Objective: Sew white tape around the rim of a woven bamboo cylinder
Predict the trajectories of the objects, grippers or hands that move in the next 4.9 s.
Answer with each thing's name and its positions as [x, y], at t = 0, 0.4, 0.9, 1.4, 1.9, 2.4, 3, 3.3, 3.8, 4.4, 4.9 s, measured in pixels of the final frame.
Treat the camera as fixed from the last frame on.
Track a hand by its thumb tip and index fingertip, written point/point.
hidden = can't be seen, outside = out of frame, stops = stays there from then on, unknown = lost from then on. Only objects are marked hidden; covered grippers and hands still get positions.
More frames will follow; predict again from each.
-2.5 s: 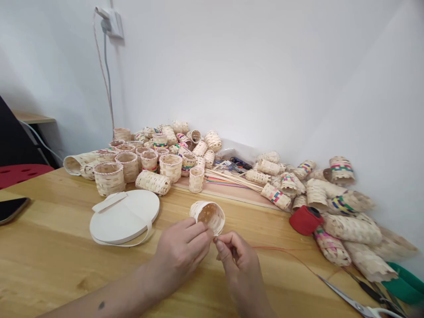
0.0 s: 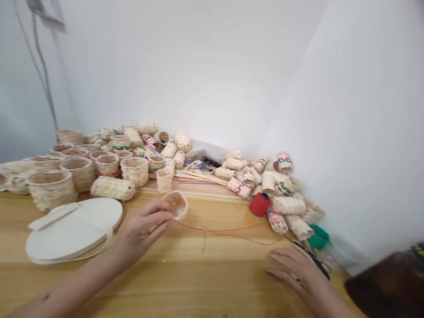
woven bamboo cylinder with white tape rim: [175, 206] [187, 227] [185, 235] [174, 227] [179, 238] [161, 258] [153, 268] [154, 268] [153, 268] [151, 269] [155, 264]
needle with red thread: [207, 231] [206, 246] [233, 238] [228, 237] [198, 263] [225, 242] [189, 262] [191, 268] [227, 224] [193, 255] [200, 243]
white-handled scissors: [295, 279] [283, 272] stops
left hand: [168, 219]/[174, 220] [180, 243]/[186, 245] [181, 250]/[178, 260] [174, 240]/[169, 251] [176, 254]/[175, 261] [165, 250]/[162, 256] [163, 245]/[161, 252] [163, 250]/[161, 254] [160, 252]/[160, 256] [162, 249]/[162, 253] [165, 245]/[163, 250]
right hand: [273, 272]/[266, 257] [192, 236]/[190, 243] [192, 246]/[192, 255] [181, 228]/[183, 238] [196, 182]/[197, 191] [249, 182]/[255, 184] [167, 245]/[179, 252] [172, 238]/[185, 249] [247, 203]/[249, 207] [169, 243]/[175, 250] [185, 232]/[179, 234]

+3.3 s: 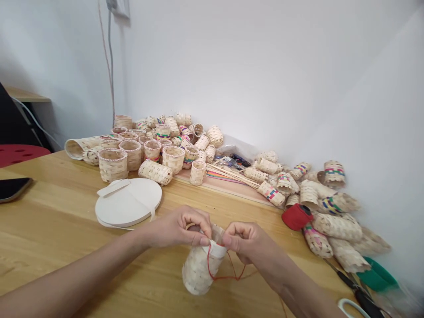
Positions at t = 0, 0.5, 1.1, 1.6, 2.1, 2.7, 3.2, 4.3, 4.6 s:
woven bamboo cylinder with white tape rim: [203, 261] [201, 260] [199, 260] [202, 256] [205, 264] [203, 263] [209, 221] [213, 218] [213, 220]
needle with red thread: [232, 269] [256, 229] [232, 256] [236, 245] [244, 236] [255, 234] [255, 233] [258, 228] [257, 228]
left hand: [214, 247]/[209, 249] [208, 247]/[206, 250] [210, 244]/[207, 247] [212, 240]/[207, 244] [214, 245]/[208, 250] [212, 242]/[206, 244] [210, 222]/[208, 227] [211, 232]/[205, 243] [212, 234]/[204, 242]
right hand: [220, 235]/[229, 249] [286, 213]/[287, 219] [214, 239]/[217, 247] [227, 231]/[217, 230] [248, 214]/[249, 221] [272, 214]/[272, 221] [268, 211]/[263, 203] [229, 232]/[220, 236] [226, 233]/[217, 236]

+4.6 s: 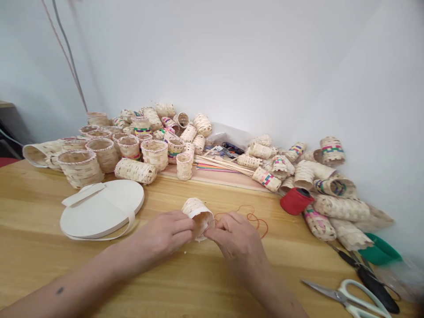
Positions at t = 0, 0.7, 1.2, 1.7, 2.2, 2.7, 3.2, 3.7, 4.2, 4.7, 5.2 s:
woven bamboo cylinder with white tape rim: [198, 217] [207, 238] [201, 243] [204, 244] [206, 246] [207, 243] [203, 250] [207, 243] [206, 237] stops
needle with red thread: [250, 219] [251, 220] [245, 220] [246, 220] [246, 221] [246, 221] [246, 220] [243, 214] [245, 213] [248, 215] [250, 220]
left hand: [194, 235]/[189, 244] [196, 251]/[198, 261] [195, 253]/[198, 265] [197, 253]/[203, 265] [198, 254]/[204, 266] [199, 253]/[204, 264] [199, 263]/[204, 267] [197, 258]/[197, 271] [201, 257]/[202, 268] [200, 256]/[203, 267] [200, 259]/[206, 266]
right hand: [214, 230]/[204, 235] [216, 236]/[209, 251] [215, 240]/[206, 253] [216, 241]/[209, 257] [215, 242]/[208, 260] [215, 241]/[209, 258] [214, 245]/[208, 262] [222, 243]/[213, 258] [219, 246]/[208, 259] [217, 247]/[208, 260] [215, 248]/[207, 263]

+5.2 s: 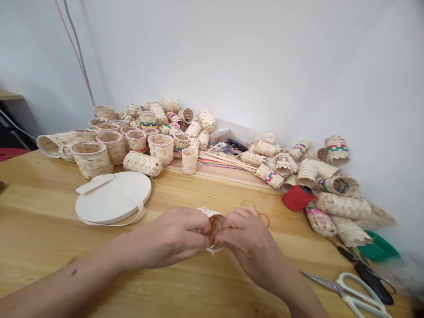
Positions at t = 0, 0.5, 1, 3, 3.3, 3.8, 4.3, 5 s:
woven bamboo cylinder with white tape rim: [212, 228] [212, 230] [215, 222] [184, 185] [185, 180] [187, 199] [198, 242] [198, 208]
needle with red thread: [255, 212] [256, 214] [243, 211] [222, 226] [208, 221] [232, 222] [239, 236] [211, 204]
left hand: [208, 245]/[213, 252] [211, 246]/[212, 254] [209, 235]/[205, 244] [183, 189]/[188, 193] [184, 194]/[190, 196] [187, 191]/[188, 199] [190, 208]/[187, 218] [194, 200]/[198, 209]
right hand: [221, 236]/[213, 249] [220, 236]/[215, 253] [226, 228]/[219, 235] [246, 215]/[245, 211] [194, 196]/[197, 200] [260, 188]/[260, 194] [258, 163]/[260, 164] [205, 202]/[205, 206]

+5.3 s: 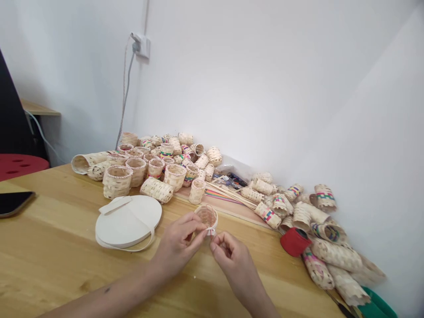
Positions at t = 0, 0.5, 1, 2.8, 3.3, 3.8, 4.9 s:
woven bamboo cylinder with white tape rim: [205, 221] [201, 218] [197, 215] [206, 218] [212, 231] [216, 237] [214, 232]
needle with red thread: [211, 236] [210, 274] [243, 247] hidden [224, 275] [226, 280] [243, 262]
left hand: [205, 229]/[210, 236] [202, 223]/[203, 230] [198, 218]/[199, 224] [204, 232]/[207, 234] [212, 243]/[220, 245] [214, 248]/[221, 254] [212, 245]/[217, 248]
right hand: [210, 243]/[214, 253] [224, 261]/[223, 274] [286, 253]/[283, 245] unknown

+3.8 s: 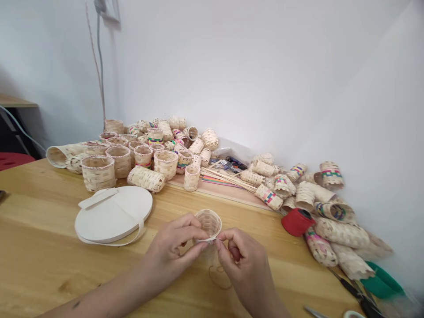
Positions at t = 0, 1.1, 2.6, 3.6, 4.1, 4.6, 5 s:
woven bamboo cylinder with white tape rim: [207, 227] [204, 222] [205, 242] [204, 233] [201, 220] [200, 223] [198, 216]
needle with red thread: [219, 274] [238, 253] [223, 257] [222, 255] [212, 249] [206, 258] [210, 257]
left hand: [205, 240]/[213, 246] [201, 238]/[208, 240] [204, 238]/[207, 246] [203, 234]/[206, 240] [200, 236]/[206, 238] [203, 246]/[202, 254] [200, 237]/[205, 235]
right hand: [220, 241]/[218, 247] [205, 260]/[210, 282] [223, 236]/[218, 224] [220, 240]/[210, 234] [216, 241]/[208, 241] [211, 242]/[211, 257] [213, 240]/[209, 234]

